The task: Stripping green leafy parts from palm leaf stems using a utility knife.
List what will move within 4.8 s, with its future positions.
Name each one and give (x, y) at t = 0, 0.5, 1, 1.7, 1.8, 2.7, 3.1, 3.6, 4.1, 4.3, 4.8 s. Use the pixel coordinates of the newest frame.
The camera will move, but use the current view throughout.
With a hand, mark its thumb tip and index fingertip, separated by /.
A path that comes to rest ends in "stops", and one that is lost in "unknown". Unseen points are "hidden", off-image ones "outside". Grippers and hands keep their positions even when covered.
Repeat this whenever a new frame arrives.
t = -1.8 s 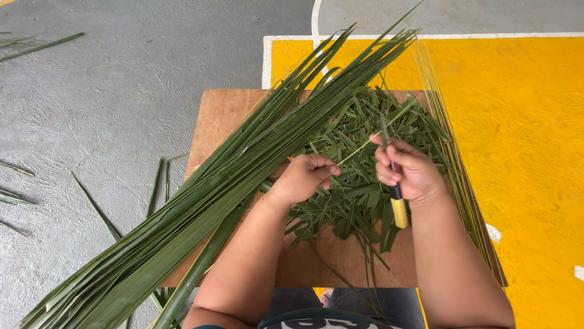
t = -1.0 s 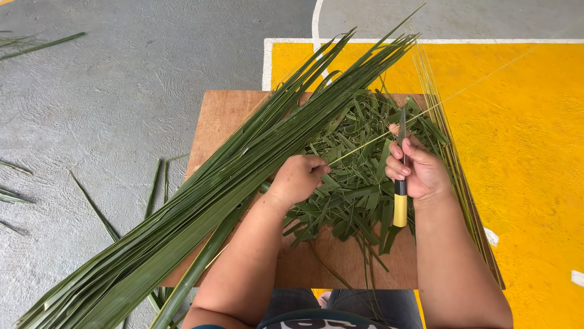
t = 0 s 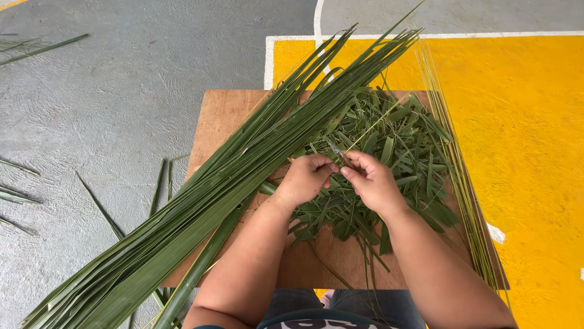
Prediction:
yellow-handled knife: (351, 166) (416, 158) (374, 185) (385, 177) (368, 187) (416, 162) (371, 184) (349, 209) (369, 194) (377, 188) (394, 175)
thin yellow-green palm midrib: (401, 101) (432, 111) (437, 120) (435, 109) (433, 110) (441, 121) (441, 112) (376, 101) (262, 107) (194, 104) (246, 96)
left hand: (332, 168)/(336, 170) (336, 176)/(339, 176) (336, 175)/(340, 175) (337, 175)/(339, 175) (336, 174)/(338, 175) (327, 170)/(328, 172) (335, 171)/(332, 172) (319, 152)/(324, 153) (276, 123)/(285, 131) (227, 121)/(239, 124) (268, 128)/(279, 130)
right hand: (344, 172)/(342, 155) (413, 133)/(413, 121) (366, 159)/(349, 155) (384, 152)/(367, 149) (360, 163)/(344, 159) (423, 134)/(403, 128) (364, 160)/(347, 156) (335, 196)/(319, 200) (330, 226)/(322, 227) (352, 189)/(347, 177) (300, 211)/(300, 173)

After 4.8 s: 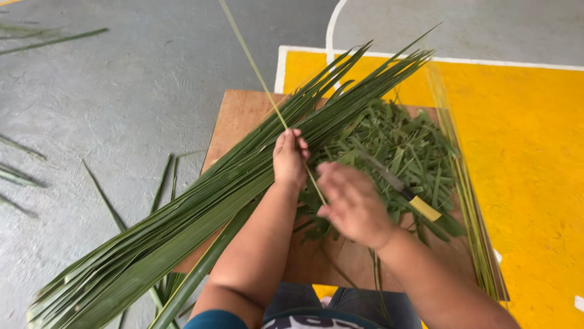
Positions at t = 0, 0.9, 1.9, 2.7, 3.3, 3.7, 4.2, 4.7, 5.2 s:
thin yellow-green palm midrib: (269, 96) (303, 103) (514, 207) (483, 213) hidden hidden hidden hidden hidden
thin yellow-green palm midrib: hidden hidden hidden hidden (266, 79) (216, 123) (243, 103) (327, 42) (520, 154)
left hand: (287, 129)/(297, 132) (314, 132)/(325, 133) (313, 117)/(316, 119) (247, 133)/(243, 129) (238, 116)/(238, 112) (268, 106)/(273, 101) outside outside/(305, 5) (322, 78)/(320, 72)
right hand: (317, 210)/(323, 173) (334, 185)/(345, 148) (532, 277)/(535, 259) (506, 291)/(512, 274) (516, 286)/(531, 272) (512, 276)/(528, 267) (460, 226)/(486, 191) (407, 252)/(398, 202) (551, 284)/(553, 267)

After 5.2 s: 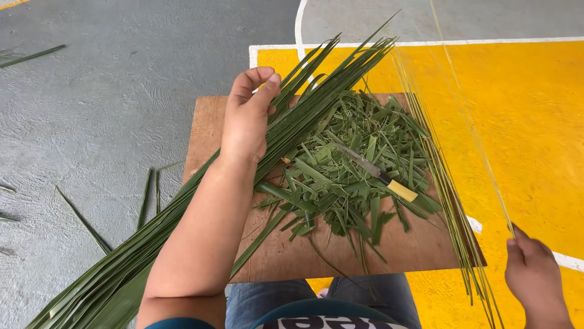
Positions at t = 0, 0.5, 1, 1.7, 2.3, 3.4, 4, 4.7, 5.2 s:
yellow-handled knife: (375, 171) (375, 171) (375, 171) (375, 171) (370, 169) (370, 170) (371, 167) (371, 169) (399, 155)
thin yellow-green palm midrib: (473, 128) (457, 170) (457, 189) (452, 198) hidden hidden hidden hidden hidden
long green palm leaflet: hidden hidden hidden hidden hidden (217, 160) (215, 160) (226, 127) hidden
left hand: (274, 79)/(272, 74) (279, 97)/(277, 92) (276, 102)/(276, 99) (269, 103)/(270, 98) (231, 144)/(228, 139) (235, 143)/(226, 140) (230, 152)/(229, 144) (241, 105)/(238, 105) outside
right hand: (513, 242)/(513, 227) (492, 255)/(494, 239) (486, 257)/(488, 239) (474, 252)/(479, 234) (392, 196)/(394, 173) (387, 190)/(391, 176) (387, 187)/(393, 174) (387, 188)/(392, 174) (400, 182)/(412, 172)

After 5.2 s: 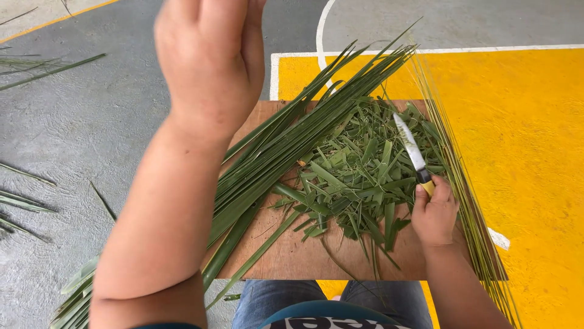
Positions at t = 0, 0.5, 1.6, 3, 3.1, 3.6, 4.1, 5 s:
yellow-handled knife: (417, 160) (409, 160) (421, 134) (358, 157) (357, 160) (351, 164) (360, 153) (443, 126)
long green palm leaflet: hidden hidden (258, 207) (323, 168) (326, 168) (327, 168) (330, 170) (328, 172)
right hand: (418, 188)/(431, 178) (414, 186)/(428, 175) (400, 152)/(391, 143) (354, 172)/(353, 155) (355, 172)/(355, 154) (348, 177)/(352, 151) (358, 165)/(362, 145) (430, 137)/(448, 117)

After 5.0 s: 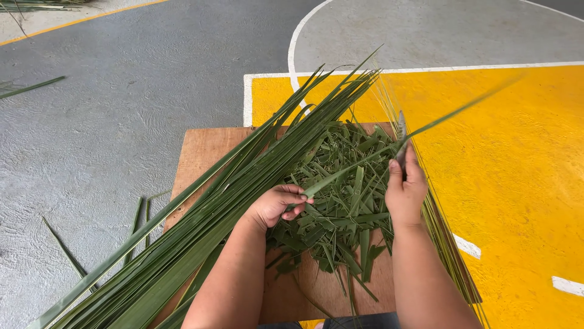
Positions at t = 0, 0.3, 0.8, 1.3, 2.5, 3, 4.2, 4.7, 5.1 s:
yellow-handled knife: (401, 155) (420, 152) (459, 156) (493, 164) (378, 164) (349, 194) (364, 186) (363, 191) (355, 190)
long green palm leaflet: (297, 201) (286, 193) (281, 193) (280, 191) (307, 190) stops
left hand: (304, 198)/(310, 200) (296, 190)/(302, 192) (288, 184)/(293, 184) (282, 181)/(289, 179) (325, 188)/(326, 182) (321, 189)/(323, 189) (315, 191)/(320, 189) (316, 197)/(320, 193) (316, 198)/(319, 196)
right hand: (393, 162)/(407, 143) (411, 161)/(428, 140) (442, 161)/(470, 145) (468, 164)/(497, 154) (373, 167)/(383, 146) (351, 187)/(334, 171) (360, 179)/(356, 163) (368, 180)/(335, 174) (357, 182)/(338, 168)

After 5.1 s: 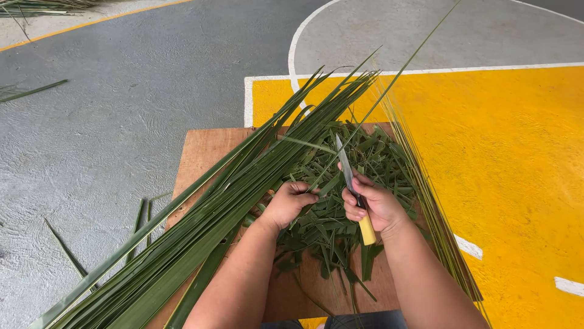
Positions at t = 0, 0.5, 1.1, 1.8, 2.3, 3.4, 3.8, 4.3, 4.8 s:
yellow-handled knife: (354, 189) (376, 176) (365, 179) (330, 198) (330, 198) (369, 171) (391, 162) (416, 158) (448, 159)
long green palm leaflet: (310, 189) (309, 187) (308, 180) (304, 180) (316, 184) (312, 183) (300, 181) (280, 176) (274, 175)
left hand: (316, 198)/(319, 196) (315, 196)/(319, 191) (312, 181)/(313, 177) (309, 181)/(312, 177) (313, 192)/(315, 182) (310, 186)/(311, 181) (303, 184)/(304, 179) (282, 175)/(280, 178) (274, 173)/(274, 176)
right hand: (356, 181)/(338, 167) (370, 173)/(370, 156) (363, 173)/(378, 146) (327, 202)/(324, 175) (324, 199)/(324, 178) (364, 170)/(369, 152) (387, 160)/(389, 145) (412, 156)/(421, 140) (446, 156)/(458, 142)

